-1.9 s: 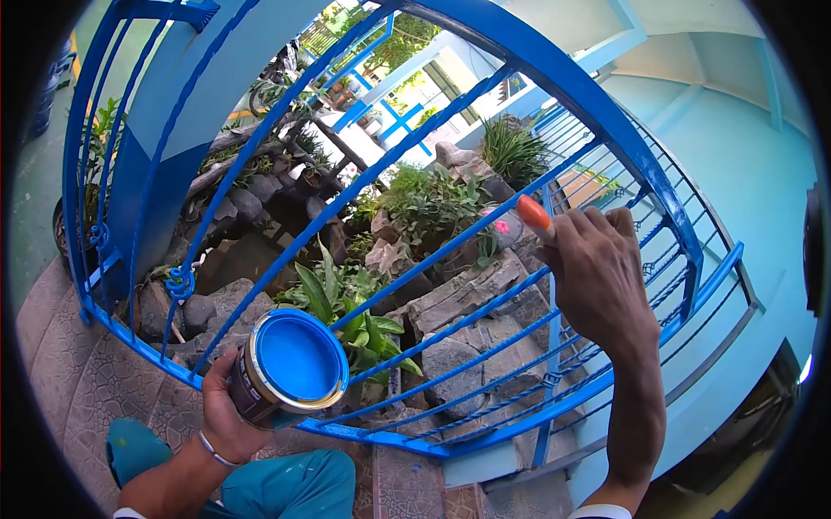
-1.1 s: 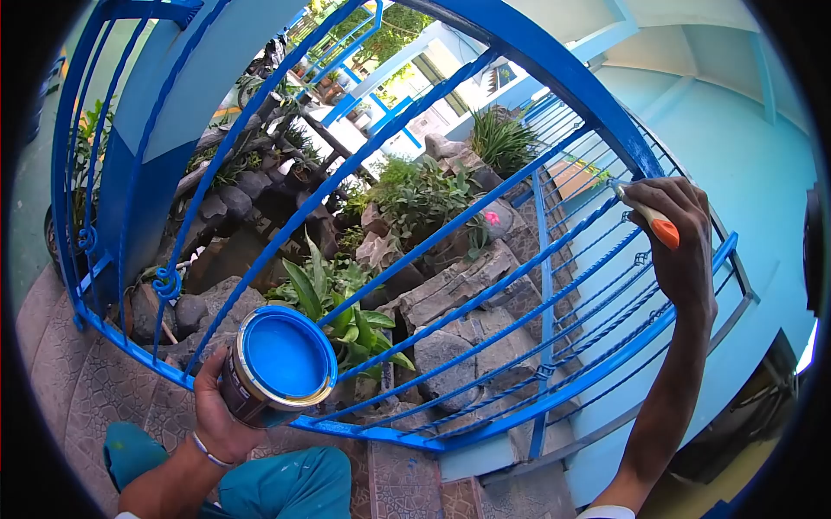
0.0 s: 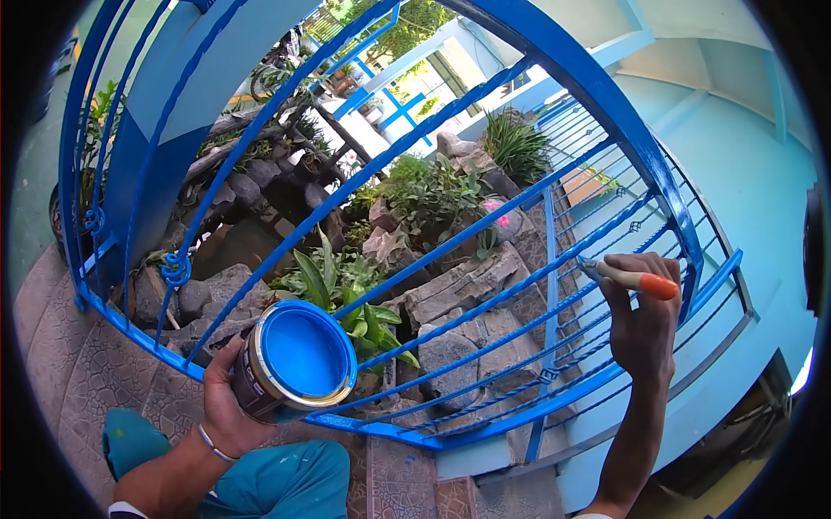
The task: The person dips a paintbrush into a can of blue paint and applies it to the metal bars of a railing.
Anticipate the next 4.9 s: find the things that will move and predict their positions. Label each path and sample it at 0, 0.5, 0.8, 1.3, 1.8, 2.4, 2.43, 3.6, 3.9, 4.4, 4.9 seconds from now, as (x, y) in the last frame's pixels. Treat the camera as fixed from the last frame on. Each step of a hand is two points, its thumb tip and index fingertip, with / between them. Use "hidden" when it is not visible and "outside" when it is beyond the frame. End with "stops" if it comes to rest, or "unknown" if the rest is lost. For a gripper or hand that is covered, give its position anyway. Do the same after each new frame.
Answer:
open can of blue paint: (293, 362) (295, 359) (295, 359) (296, 362) (296, 360) (291, 356) (292, 356) (262, 349) (252, 336) (245, 329) (245, 330)
paintbrush with orange-tipped handle: (623, 276) (582, 228) (606, 228) (588, 238) (560, 251) (555, 255) (560, 260) (532, 288) (479, 318) (524, 286) (628, 322)
left hand: (227, 334)/(281, 330) (230, 334)/(280, 328) (232, 335)/(282, 326) (231, 335)/(281, 329) (233, 335)/(280, 326) (228, 332)/(273, 324) (228, 332)/(273, 324) (213, 326)/(283, 333) (211, 331)/(268, 325) (201, 313)/(274, 319) (197, 314)/(264, 313)
right hand: (605, 277)/(610, 258) (584, 244)/(587, 242) (599, 228)/(593, 213) (588, 238)/(587, 234) (552, 274)/(552, 262) (546, 258)/(543, 245) (548, 261)/(543, 246) (544, 291)/(550, 277) (489, 319)/(500, 316) (536, 287)/(543, 276) (614, 306)/(635, 304)

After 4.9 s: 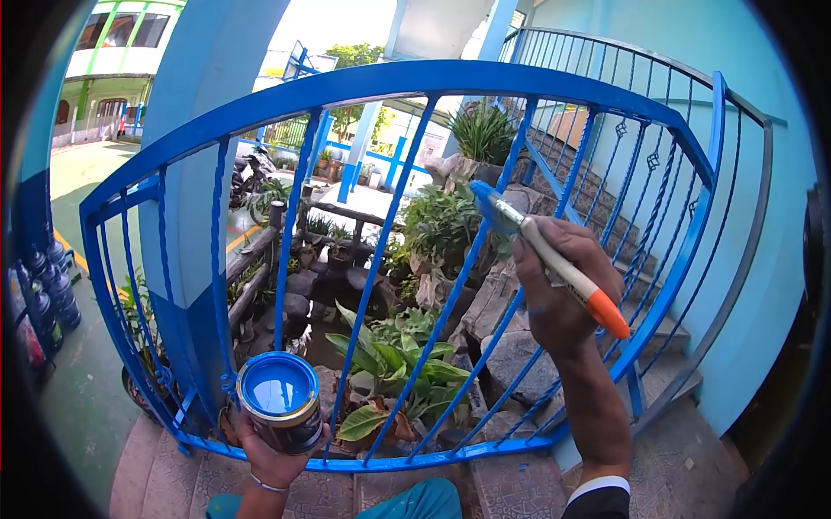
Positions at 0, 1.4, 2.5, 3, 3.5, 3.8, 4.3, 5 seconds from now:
open can of blue paint: (279, 401) (297, 402) (302, 401) (297, 410) (349, 426) (405, 441) (470, 448) (490, 440)
paintbrush with orange-tipped handle: (543, 250) (437, 336) (409, 399) (481, 449) (550, 442) (582, 411) (586, 388) (553, 400)
left hand: (241, 400)/(289, 385) (247, 400)/(284, 382) (250, 401)/(287, 385) (261, 407)/(310, 397) (324, 415)/(378, 412) (378, 426)/(428, 422) (439, 429)/(480, 428) (463, 422)/(488, 424)
right hand: (514, 245)/(534, 228) (439, 342)/(422, 321) (411, 407)/(396, 391) (470, 448)/(471, 435) (550, 442)/(550, 432) (578, 421)/(581, 401) (573, 402)/(575, 383) (541, 411)/(549, 391)

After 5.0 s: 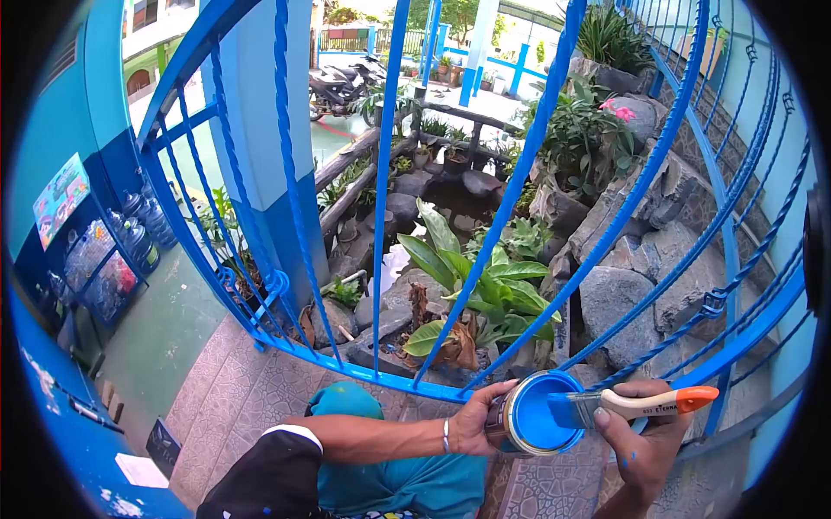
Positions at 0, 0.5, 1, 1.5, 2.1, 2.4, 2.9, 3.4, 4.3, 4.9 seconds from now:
open can of blue paint: (536, 414) (500, 415) (492, 417) (507, 413) (510, 416) (509, 418) (506, 412) (507, 405) stops
paintbrush with orange-tipped handle: (623, 406) (596, 418) (577, 386) (560, 386) (595, 387) (617, 388) hidden hidden hidden hidden
left hand: (514, 380)/(543, 391) (466, 383)/(507, 392) (492, 390)/(516, 394) (482, 378)/(519, 387) (480, 380)/(508, 390) (483, 380)/(509, 391) (479, 378)/(511, 388) (479, 373)/(508, 382) stops
right hand: (600, 418)/(625, 389) (570, 432)/(596, 405) (549, 400)/(563, 376) (539, 398)/(550, 375) (580, 390)/(597, 375) (600, 388)/(619, 374) unknown

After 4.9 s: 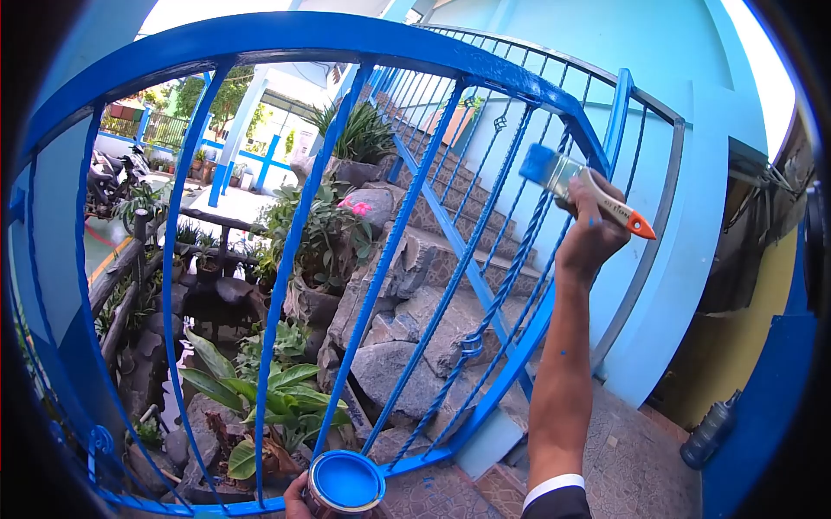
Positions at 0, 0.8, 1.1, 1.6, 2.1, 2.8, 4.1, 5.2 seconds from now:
open can of blue paint: (344, 485) (343, 481) (344, 483) (345, 486) (345, 486) (333, 482) (307, 494) (312, 503)
paintbrush with orange-tipped handle: (584, 188) (551, 153) (566, 146) (521, 123) (519, 150) (561, 183) (569, 217) (549, 240)
left hand: (305, 472)/(337, 467) (304, 469)/(336, 462) (303, 469)/(334, 463) (304, 471)/(334, 467) (305, 472)/(335, 467) (293, 473)/(333, 469) (277, 483)/(317, 483) (286, 490)/(322, 490)
right hand: (575, 180)/(585, 173) (546, 148)/(542, 133) (545, 148)/(540, 133) (519, 121)/(507, 119) (517, 146)/(507, 140) (548, 169)/(553, 167) (559, 200)/(563, 194) (544, 231)/(543, 222)

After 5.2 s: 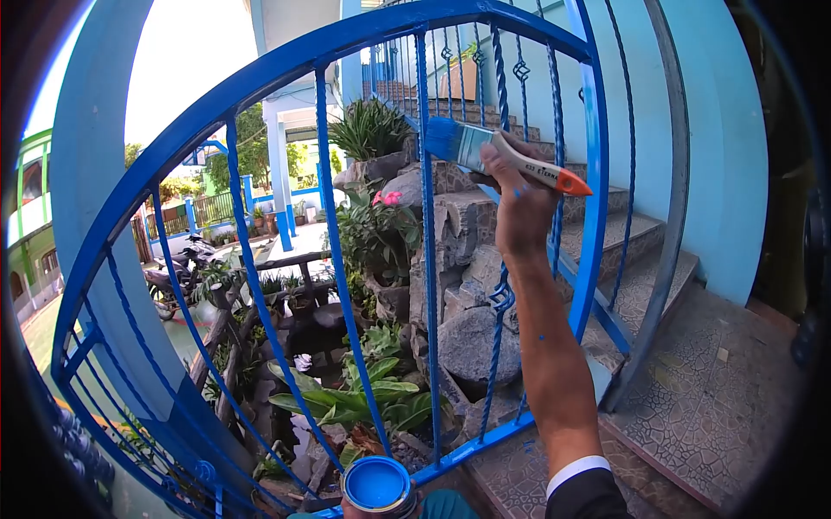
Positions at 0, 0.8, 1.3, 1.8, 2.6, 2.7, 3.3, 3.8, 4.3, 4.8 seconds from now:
open can of blue paint: (379, 488) (376, 488) (375, 490) (373, 485) (371, 486) (372, 487) (381, 479) (391, 462) (401, 467) (398, 469)
paintbrush with orange-tipped handle: (504, 154) (511, 209) (512, 186) (483, 167) (473, 283) (473, 305) (487, 288) (497, 236) (413, 402) (391, 430)
left hand: (353, 479)/(388, 475) (351, 477)/(387, 475) (352, 478)/(390, 476) (351, 480)/(390, 474) (346, 477)/(390, 476) (344, 476)/(389, 475) (356, 465)/(395, 463) (365, 450)/(402, 449) (364, 450)/(406, 447) (357, 454)/(401, 448)
right hand: (487, 149)/(492, 138) (488, 204)/(496, 187) (491, 174)/(494, 162) (458, 155)/(466, 139) (453, 276)/(465, 259) (452, 295)/(465, 279) (461, 276)/(474, 254) (469, 221)/(483, 205) (391, 424)/(390, 405) (384, 447)/(384, 430)

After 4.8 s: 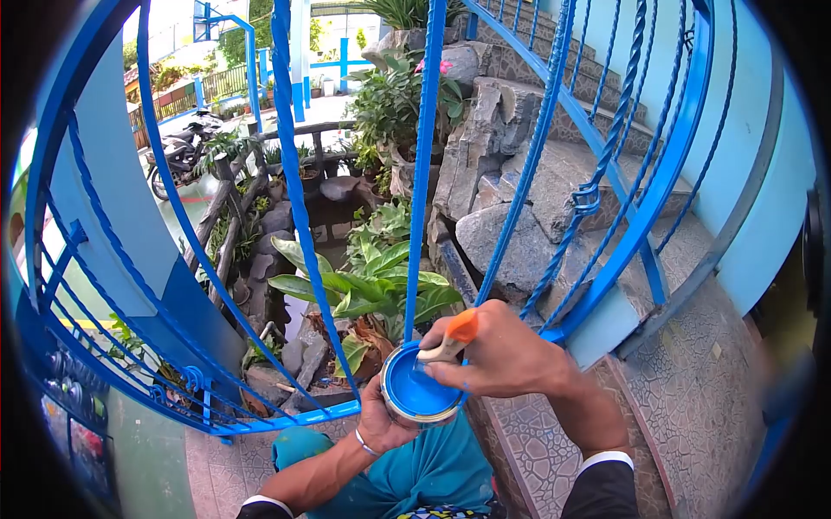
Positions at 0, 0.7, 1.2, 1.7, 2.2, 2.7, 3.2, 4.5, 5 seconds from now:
open can of blue paint: (422, 385) (425, 387) (415, 386) (419, 389) (418, 390) (400, 387) (379, 399) stops
paintbrush with orange-tipped handle: (443, 346) (556, 320) (614, 198) (662, 119) (636, 164) (599, 234) (560, 301) (570, 296) (538, 325)
left hand: (378, 364)/(427, 358) (383, 368)/(433, 364) (379, 367)/(435, 363) (382, 367)/(439, 366) (380, 370)/(438, 369) (380, 371)/(427, 371) (358, 383)/(412, 383) (360, 386)/(401, 388) (362, 386)/(402, 386)
right hand: (432, 370)/(432, 345) (546, 313)/(548, 295) (590, 186)/(610, 163) (639, 89)/(642, 77) (619, 149)/(628, 130) (578, 226)/(592, 207) (544, 290)/(565, 274) (553, 295)/(567, 276) (524, 320)/(534, 306)

